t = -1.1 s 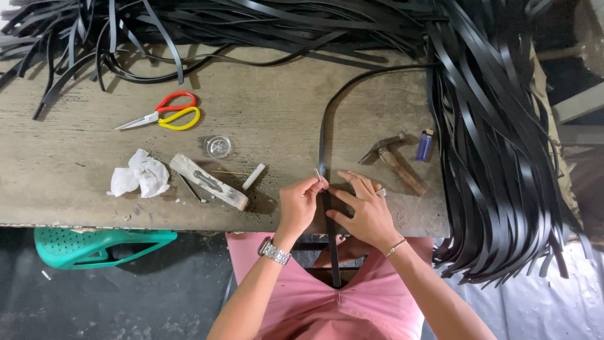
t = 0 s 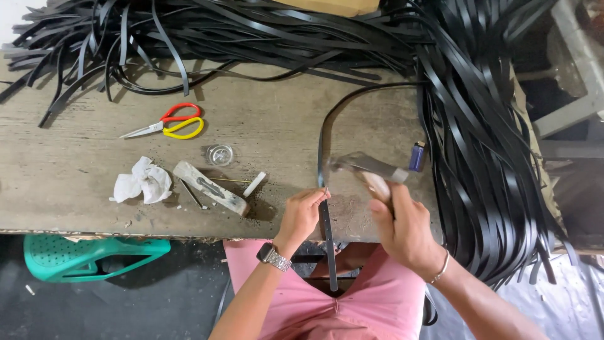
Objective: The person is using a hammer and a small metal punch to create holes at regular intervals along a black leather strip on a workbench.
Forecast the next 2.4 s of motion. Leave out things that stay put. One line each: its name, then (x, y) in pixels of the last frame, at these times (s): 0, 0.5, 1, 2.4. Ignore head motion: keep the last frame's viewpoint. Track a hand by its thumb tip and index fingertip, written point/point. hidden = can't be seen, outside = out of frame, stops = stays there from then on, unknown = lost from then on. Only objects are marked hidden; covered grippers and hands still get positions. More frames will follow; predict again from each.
wooden-handled claw hammer: (376, 183) (380, 172) (386, 168) (386, 170)
small metal punch: (326, 192) (327, 191) (316, 181) (323, 186)
right hand: (375, 205)/(382, 202) (380, 184)/(389, 173) (327, 208)/(328, 193) (380, 184)/(395, 168)

